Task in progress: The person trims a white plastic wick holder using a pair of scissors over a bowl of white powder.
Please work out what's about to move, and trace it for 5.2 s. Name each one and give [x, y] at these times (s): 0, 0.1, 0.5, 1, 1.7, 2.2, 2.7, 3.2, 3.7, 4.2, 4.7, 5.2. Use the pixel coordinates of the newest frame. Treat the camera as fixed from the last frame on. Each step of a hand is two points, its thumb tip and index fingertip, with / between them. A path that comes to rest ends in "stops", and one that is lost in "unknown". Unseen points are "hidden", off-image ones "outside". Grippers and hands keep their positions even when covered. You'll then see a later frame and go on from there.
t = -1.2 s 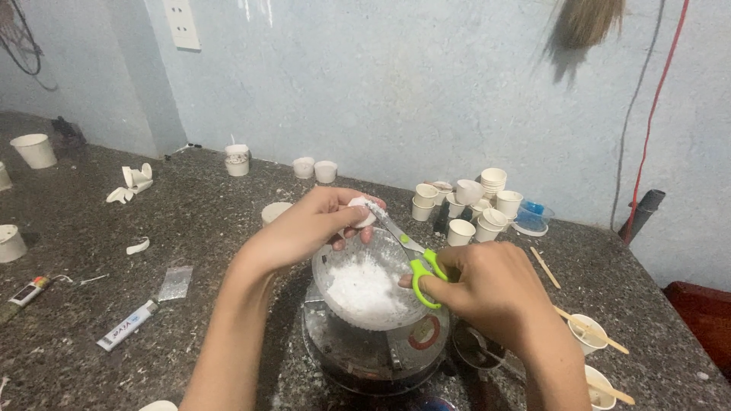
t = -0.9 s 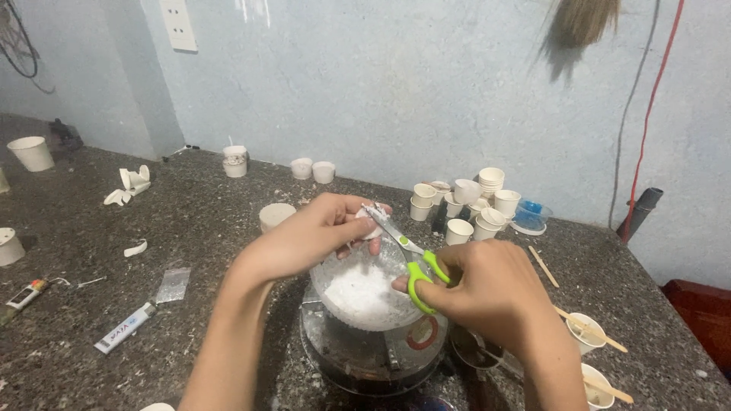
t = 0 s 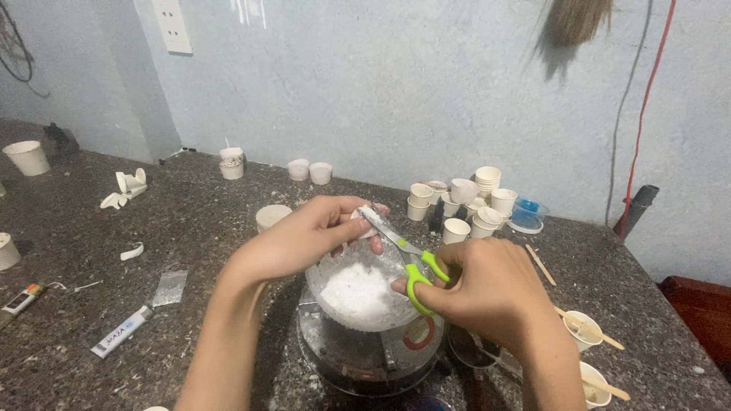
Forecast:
green-handled scissors: [409, 251] [409, 253] [405, 246] [405, 251] [405, 255] [402, 268] [408, 264] [403, 274] [413, 273] stops
white plastic wick holder: [365, 221] [365, 222] [355, 215] [359, 217] [356, 221] [356, 231] [366, 236] [355, 241] [358, 240] [361, 242] [358, 238] [355, 236]
left hand: [375, 223]/[381, 246] [374, 224]/[382, 248] [364, 213]/[368, 242] [367, 218]/[375, 246] [366, 222]/[365, 249] [360, 238]/[383, 218] [371, 238]/[378, 224] [358, 241]/[372, 234] [354, 245]/[369, 241] [364, 247]/[384, 235] [362, 239]/[380, 231] [357, 236]/[375, 230]
right hand: [401, 283]/[467, 293] [399, 284]/[467, 294] [409, 276]/[468, 289] [398, 281]/[465, 293] [412, 282]/[456, 301] [401, 298]/[456, 308] [410, 293]/[446, 314] [409, 297]/[446, 322] [430, 297]/[454, 325] [427, 310]/[457, 333] [417, 303]/[448, 326] [422, 302]/[452, 328]

